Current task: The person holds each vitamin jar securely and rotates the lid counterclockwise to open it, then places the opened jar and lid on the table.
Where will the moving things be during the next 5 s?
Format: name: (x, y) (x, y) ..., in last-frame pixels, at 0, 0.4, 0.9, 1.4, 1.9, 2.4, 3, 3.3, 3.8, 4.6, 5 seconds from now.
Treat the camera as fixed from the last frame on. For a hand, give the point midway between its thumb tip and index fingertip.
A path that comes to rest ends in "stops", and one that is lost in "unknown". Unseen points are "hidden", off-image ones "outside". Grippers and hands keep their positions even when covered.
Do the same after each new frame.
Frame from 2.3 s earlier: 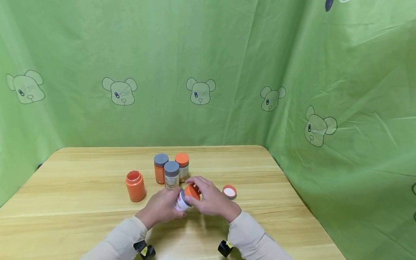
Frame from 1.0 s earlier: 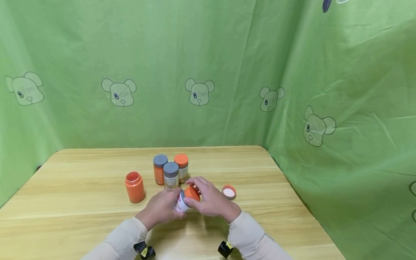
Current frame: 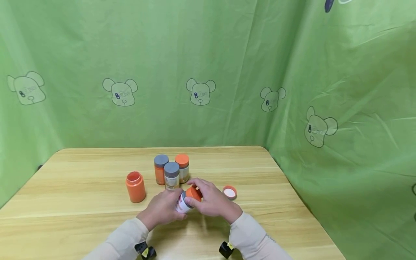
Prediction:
white-labeled vitamin jar with foil seal: (183, 204) (183, 205) (183, 204) (183, 204) (183, 204) (183, 204) (181, 202) (178, 200) (170, 197) (164, 191) (164, 189)
orange screw lid: (193, 194) (193, 195) (193, 194) (193, 195) (193, 195) (193, 194) (197, 190) (202, 189) (212, 189) (219, 195) (221, 200)
left hand: (196, 206) (196, 205) (195, 206) (195, 205) (195, 205) (195, 205) (193, 203) (191, 200) (185, 198) (178, 191) (177, 190)
right hand: (196, 190) (196, 191) (197, 192) (195, 191) (195, 192) (196, 192) (199, 188) (205, 187) (216, 187) (231, 200) (234, 204)

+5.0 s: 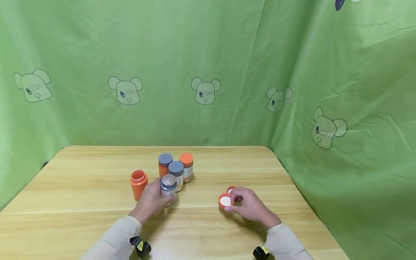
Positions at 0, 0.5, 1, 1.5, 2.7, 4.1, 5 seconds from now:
white-labeled vitamin jar with foil seal: (168, 188) (166, 187) (163, 186) (162, 186) stops
left hand: (181, 189) (178, 188) (175, 186) (173, 185) (178, 177) (188, 195) (187, 196)
right hand: (238, 205) (240, 211) (243, 211) (244, 207) (230, 188) (198, 165) (200, 164)

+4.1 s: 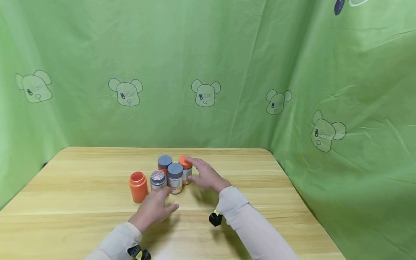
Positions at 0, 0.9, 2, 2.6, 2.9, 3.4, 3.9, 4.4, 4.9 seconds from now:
white-labeled vitamin jar: (187, 174) (188, 177) (196, 198) (188, 202) stops
orange screw lid: (185, 161) (189, 164) (199, 183) (195, 187) (192, 188) stops
left hand: (187, 197) (186, 198) (190, 198) (196, 194) (201, 197) (200, 200) stops
right hand: (197, 167) (199, 166) (204, 180) (200, 184) (197, 185) (197, 188) stops

